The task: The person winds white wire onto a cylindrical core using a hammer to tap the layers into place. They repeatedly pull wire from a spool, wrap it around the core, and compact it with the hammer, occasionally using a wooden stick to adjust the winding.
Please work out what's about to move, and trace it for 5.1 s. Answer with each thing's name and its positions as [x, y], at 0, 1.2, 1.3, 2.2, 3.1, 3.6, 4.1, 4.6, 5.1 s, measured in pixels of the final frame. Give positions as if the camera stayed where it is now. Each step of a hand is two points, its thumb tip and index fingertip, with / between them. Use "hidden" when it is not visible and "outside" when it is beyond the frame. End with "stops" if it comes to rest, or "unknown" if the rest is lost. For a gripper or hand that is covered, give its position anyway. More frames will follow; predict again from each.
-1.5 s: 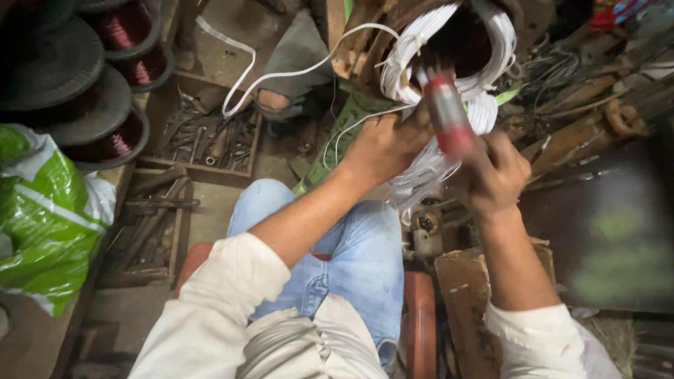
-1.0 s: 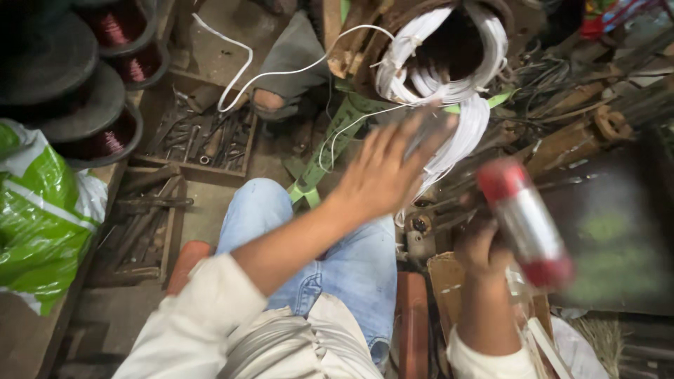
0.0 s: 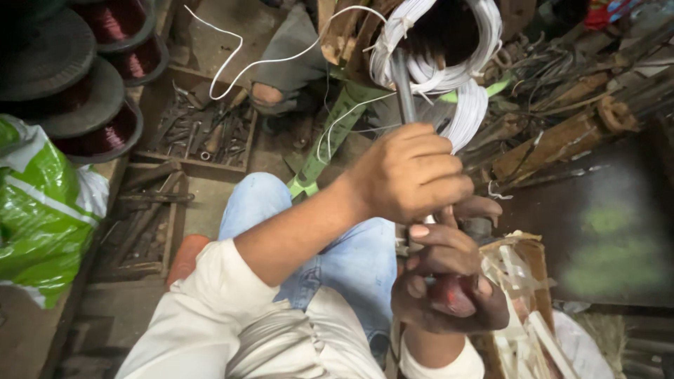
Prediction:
red-tipped mallet with metal handle: [428, 205] [432, 221] [434, 229] [460, 240] [462, 226] [483, 217] [443, 116] [465, 132] [436, 176]
left hand: [484, 208]/[457, 191] [498, 245]/[458, 223] [495, 246]/[467, 227] [505, 259]/[496, 247] [494, 226]/[492, 217] [503, 263]/[486, 218] [393, 198]/[382, 172] [308, 78]/[298, 90] [370, 161]/[363, 150]
right hand: [422, 279]/[459, 282] [432, 299]/[454, 295] [429, 285]/[443, 286] [450, 300]/[475, 285] [477, 302]/[536, 305] [404, 252]/[413, 223] [462, 207]/[499, 172] [464, 201]/[497, 174] [432, 233]/[447, 211]

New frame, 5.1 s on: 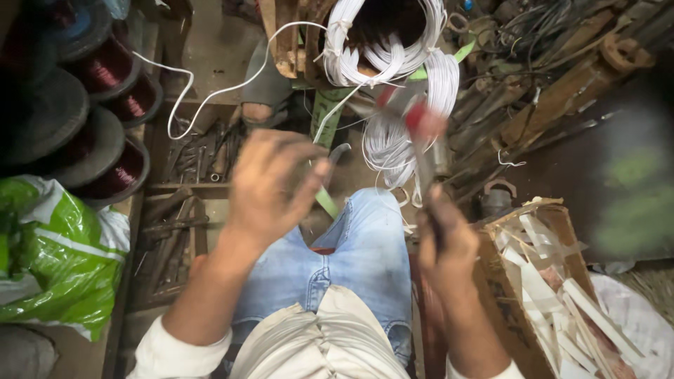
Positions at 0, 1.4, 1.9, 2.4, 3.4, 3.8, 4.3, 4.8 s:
red-tipped mallet with metal handle: [423, 158] [336, 282] stops
oval coil of white wire: hidden [489, 86] [486, 222] [414, 217] [396, 235] [388, 241] [463, 246] [404, 264]
left hand: [325, 160]/[314, 150] [398, 256]/[397, 241] [447, 213]/[463, 195] [428, 225]/[443, 205] [433, 248]/[440, 238] [442, 258]/[442, 239] [430, 312]/[453, 304] [356, 271]/[364, 247]
right hand: [422, 217]/[430, 193] [546, 12]/[533, 24] [578, 238]/[543, 205] [442, 255]/[455, 232] [475, 274]/[449, 259] [474, 287]/[451, 281] [574, 311]/[547, 308] [484, 305]/[476, 301]

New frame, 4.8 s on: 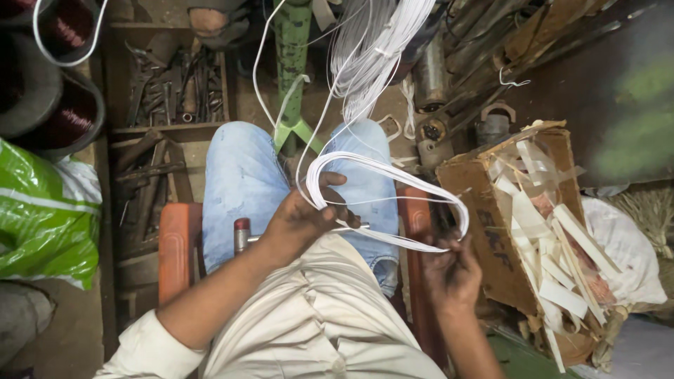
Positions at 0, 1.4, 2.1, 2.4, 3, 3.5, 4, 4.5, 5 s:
oval coil of white wire: [386, 202] [354, 223] [313, 215] [287, 206] [300, 207] [275, 191] [300, 203] [330, 164] [340, 163]
left hand: [330, 214]/[339, 187] [316, 215]/[326, 249] [299, 261]/[334, 242] [205, 224]/[254, 236] [276, 244]/[336, 204] [256, 206]/[307, 163] [287, 193]/[311, 162] [261, 144]/[300, 62] [292, 149]/[314, 86]
right hand: [471, 239]/[462, 236] [445, 148]/[444, 133] [325, 205]/[320, 167] [388, 164]/[379, 150] [343, 190]/[328, 146] [306, 161]/[288, 136] [331, 153]/[328, 138] [353, 237]/[349, 215] [344, 245]/[362, 202]

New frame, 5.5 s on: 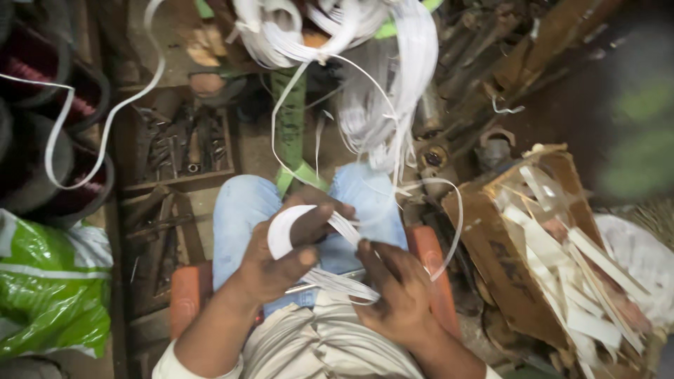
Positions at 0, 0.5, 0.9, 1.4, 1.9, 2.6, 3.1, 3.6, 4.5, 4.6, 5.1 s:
oval coil of white wire: [324, 247] [317, 252] [309, 245] [287, 259] [315, 254] [359, 284] [362, 277] [362, 271] [365, 278] [366, 277] [367, 273]
left hand: [311, 253]/[332, 203] [263, 247]/[311, 189] [267, 264]/[306, 203] [227, 260]/[284, 195] [285, 279]/[327, 218] [338, 315]/[358, 227] [345, 300]/[376, 227] [349, 291]/[376, 223] [365, 300]/[389, 240] [367, 300]/[393, 240] [366, 289]/[392, 234]
right hand: [347, 288]/[358, 238] [414, 233]/[435, 199] [380, 243]/[390, 216] [328, 262]/[334, 222] [350, 235]/[350, 212] [382, 265]/[384, 228] [377, 263]/[384, 216] [376, 258]/[385, 213] [397, 240]/[401, 229] [396, 239]/[399, 224] [393, 237]/[394, 219]

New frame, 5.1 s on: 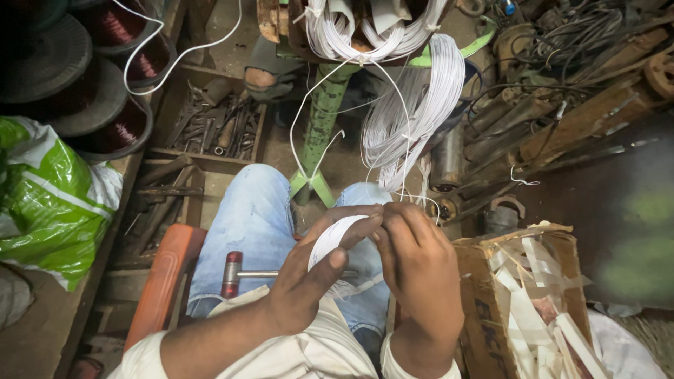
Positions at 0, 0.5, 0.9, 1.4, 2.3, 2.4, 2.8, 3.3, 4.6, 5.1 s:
oval coil of white wire: [343, 251] [342, 249] [346, 250] [347, 250] [346, 249] [346, 249] [345, 249] [344, 224] [369, 145] [375, 135]
left hand: [336, 252]/[375, 222] [342, 255]/[378, 222] [343, 254]/[380, 222] [343, 254]/[380, 222] [342, 253]/[380, 221] [342, 254]/[380, 222] [341, 254]/[379, 222] [308, 174]/[354, 141] [342, 36]/[386, 66] [330, 132]/[359, 80]
right hand: [376, 231]/[382, 214] [376, 229]/[384, 213] [375, 231]/[384, 212] [375, 231]/[383, 212] [374, 229]/[384, 211] [373, 230]/[383, 211] [372, 231]/[381, 213] [376, 218]/[400, 178] [420, 154]/[419, 86] [415, 116]/[416, 50]

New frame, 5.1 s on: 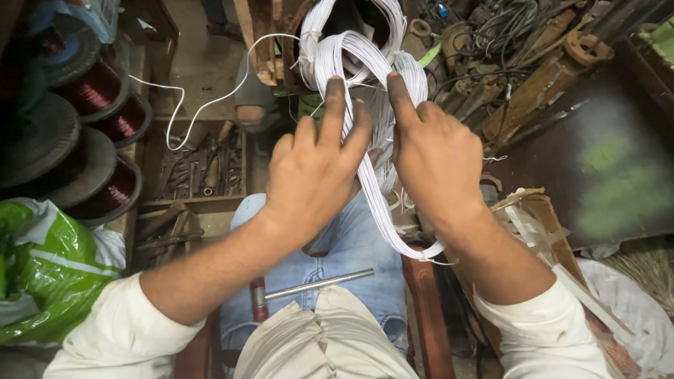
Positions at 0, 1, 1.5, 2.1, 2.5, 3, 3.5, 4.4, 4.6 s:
oval coil of white wire: [377, 142] [369, 126] [376, 135] [366, 135] [373, 143] [369, 124] [379, 118] [363, 80] [359, 72]
left hand: [340, 148]/[358, 103] [340, 111]/[344, 67] [349, 123]/[348, 78] [328, 113]/[331, 65] [335, 117]/[328, 89] [330, 100]/[324, 85] [341, 108]/[335, 99] [332, 95]/[332, 76] [321, 103]/[326, 75]
right hand: [403, 122]/[396, 72] [389, 81]/[385, 43] [398, 87]/[392, 43] [391, 73]/[389, 59] [406, 105]/[389, 57] [389, 75]/[387, 54] [413, 85]/[394, 63] [380, 56]/[383, 48] [387, 77]/[373, 45]

